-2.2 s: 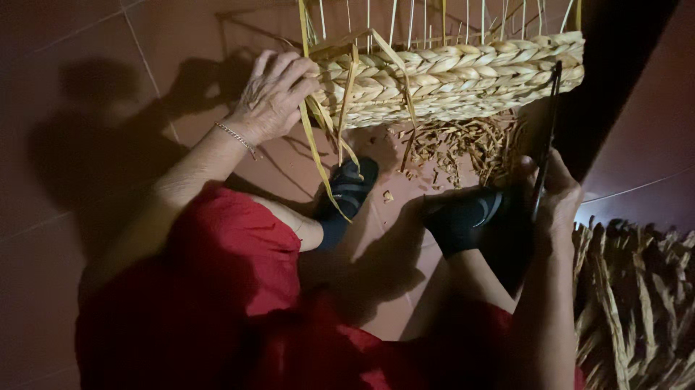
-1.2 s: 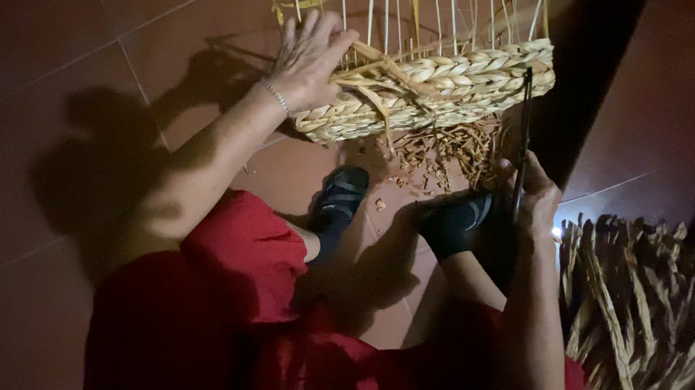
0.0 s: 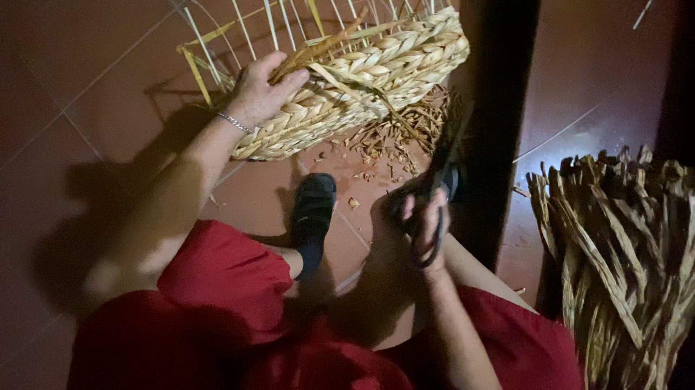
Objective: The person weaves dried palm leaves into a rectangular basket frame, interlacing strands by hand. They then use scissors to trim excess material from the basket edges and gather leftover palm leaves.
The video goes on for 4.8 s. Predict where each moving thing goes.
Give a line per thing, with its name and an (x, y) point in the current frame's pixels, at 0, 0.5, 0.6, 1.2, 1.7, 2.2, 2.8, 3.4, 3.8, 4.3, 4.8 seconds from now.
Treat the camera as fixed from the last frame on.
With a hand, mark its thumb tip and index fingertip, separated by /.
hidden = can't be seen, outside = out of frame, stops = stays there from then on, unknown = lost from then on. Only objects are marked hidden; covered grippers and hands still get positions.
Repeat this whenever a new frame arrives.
black scissors: (438, 184) (374, 201) (377, 198) (380, 185) (384, 184) (403, 184) (423, 169) (423, 168) (451, 174) (408, 145) (411, 107)
left hand: (304, 75)/(293, 76) (299, 69)/(292, 80) (298, 69)/(292, 77) (297, 73)/(294, 83) (297, 75)/(295, 83) (302, 88)/(295, 99) (300, 89)/(291, 95) (301, 91)/(294, 97) (298, 88)/(293, 93) (292, 90)/(292, 87) (292, 96)/(291, 92)
right hand: (438, 197)/(421, 194) (388, 211)/(361, 202) (393, 208)/(362, 201) (407, 189)/(364, 180) (408, 182)/(368, 176) (416, 184)/(387, 186) (413, 191)/(418, 164) (421, 185)/(415, 163) (451, 179)/(427, 177) (441, 145)/(393, 152) (434, 105)/(393, 101)

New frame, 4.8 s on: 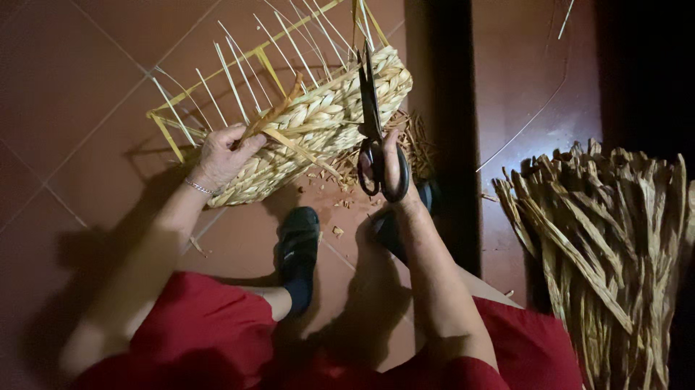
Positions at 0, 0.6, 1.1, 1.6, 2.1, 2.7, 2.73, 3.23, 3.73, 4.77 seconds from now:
woven rectangular basket: (295, 117) (295, 116) (299, 114) (297, 102) (308, 100) (336, 94) (340, 93) (365, 123) (382, 130) (386, 141)
black scissors: (375, 135) (419, 131) (449, 187) (435, 199) (439, 218) (442, 229) (443, 230) (440, 245) (430, 258) (445, 230)
left hand: (263, 141)/(263, 137) (261, 129)/(258, 137) (239, 88)/(240, 94) (323, 107)/(329, 58) (188, 116)/(197, 124) (231, 96)/(229, 118) (239, 91)/(235, 113) (353, 42)/(349, 54) (363, 37)/(363, 38) (349, 30)/(364, 33)
right hand: (395, 131)/(358, 132) (428, 129)/(397, 132) (467, 177)/(430, 175) (444, 194)/(424, 216) (432, 224)/(435, 220) (445, 231)/(431, 241) (436, 241)/(435, 236) (432, 251)/(422, 253) (420, 270)/(424, 245) (421, 238)/(428, 229)

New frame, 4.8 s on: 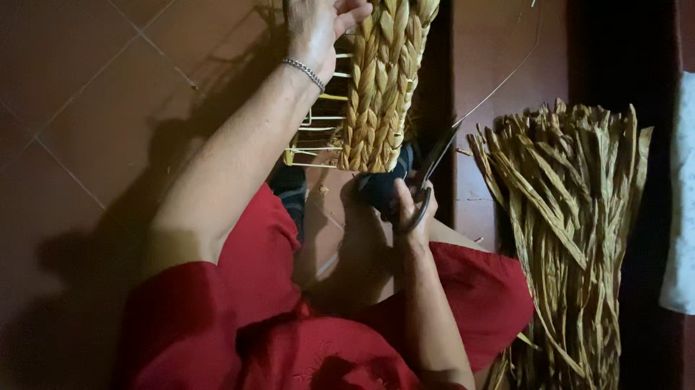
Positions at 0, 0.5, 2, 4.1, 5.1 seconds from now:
woven rectangular basket: (367, 87) (373, 84) (269, 52) (233, 100) hidden
black scissors: (421, 179) (418, 164) (411, 195) (597, 329) outside
left hand: outside outside outside/(196, 1) (172, 20)/(180, 38) unknown
right hand: (399, 186)/(407, 179) (400, 158)/(408, 154) (377, 193)/(387, 183) (564, 301)/(562, 281) (692, 291)/outside

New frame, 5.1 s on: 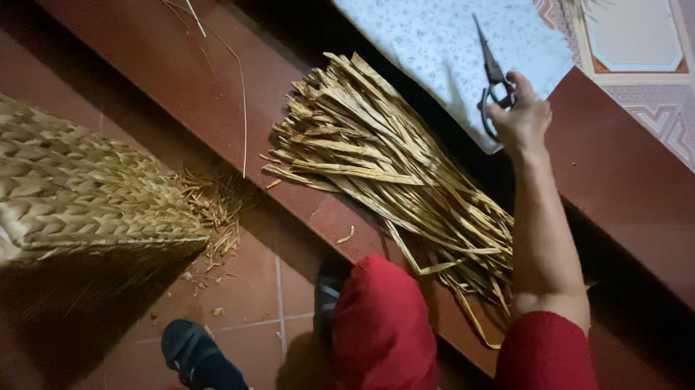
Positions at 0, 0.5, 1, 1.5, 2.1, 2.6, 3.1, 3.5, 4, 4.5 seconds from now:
black scissors: (495, 81) (507, 97) stops
bunch of dried palm leaves: (396, 179) (396, 179) (396, 179) (411, 192) (385, 231) (379, 237) (370, 235) (369, 246) (360, 248) (359, 246)
right hand: (488, 105)/(509, 75) (511, 115)/(522, 104) (404, 201)/(435, 136) (406, 182)/(433, 156) (376, 240)/(377, 225) (332, 200)/(358, 164) (315, 222)/(315, 201) (318, 198)/(314, 185) (316, 174)/(323, 173) (291, 176)/(292, 169)

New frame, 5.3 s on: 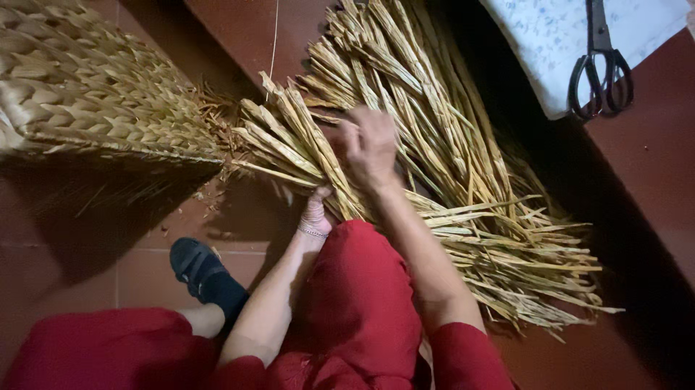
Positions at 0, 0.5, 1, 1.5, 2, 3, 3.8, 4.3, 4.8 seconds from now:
bunch of dried palm leaves: (380, 206) (381, 203) (385, 208) (381, 214) (348, 190) (367, 187) (371, 165) (397, 163) (537, 265)
left hand: (330, 176)/(342, 163) (331, 175)/(345, 154) (329, 182)/(343, 166) (326, 191)/(340, 168) (276, 168)/(310, 143) (304, 155)/(338, 125) (311, 121)/(338, 104) (320, 111)/(353, 74) (328, 111)/(334, 19)
right hand: (340, 123)/(348, 116) (380, 116)/(384, 111) (344, 160)/(341, 157) (364, 176)/(370, 161) (457, 209)/(444, 209) (370, 151)/(365, 144) (366, 255)/(358, 257) (382, 204)/(391, 177) outside/(679, 289)

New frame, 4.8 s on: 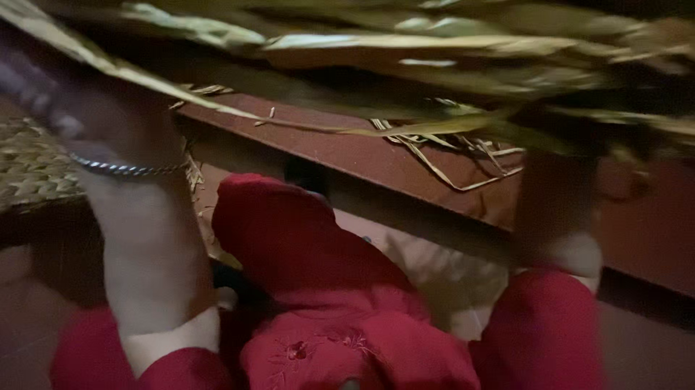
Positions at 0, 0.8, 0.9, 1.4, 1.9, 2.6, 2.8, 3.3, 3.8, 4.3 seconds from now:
bunch of dried palm leaves: (347, 60) (267, 65) (280, 68) (297, 74) (319, 89) (321, 94) (326, 93) (341, 98) (346, 100) (335, 84)
left hand: outside (156, 55)/(184, 33) (179, 70)/(210, 49) (221, 81)/(260, 65) (270, 127)/(277, 141) (243, 115)/(239, 108) (239, 122)/(234, 104) (351, 141)/(339, 78) (343, 135)/(341, 93) (335, 116)/(333, 83)
right hand: (601, 78)/(572, 15) (331, 91)/(278, 68) (339, 77)/(293, 51) (353, 50)/(339, 38) (361, 64)/(348, 53) (362, 72)/(343, 58) (359, 73)/(344, 60) (353, 88)/(340, 78) (359, 94)/(340, 81) (387, 89)/(351, 58)

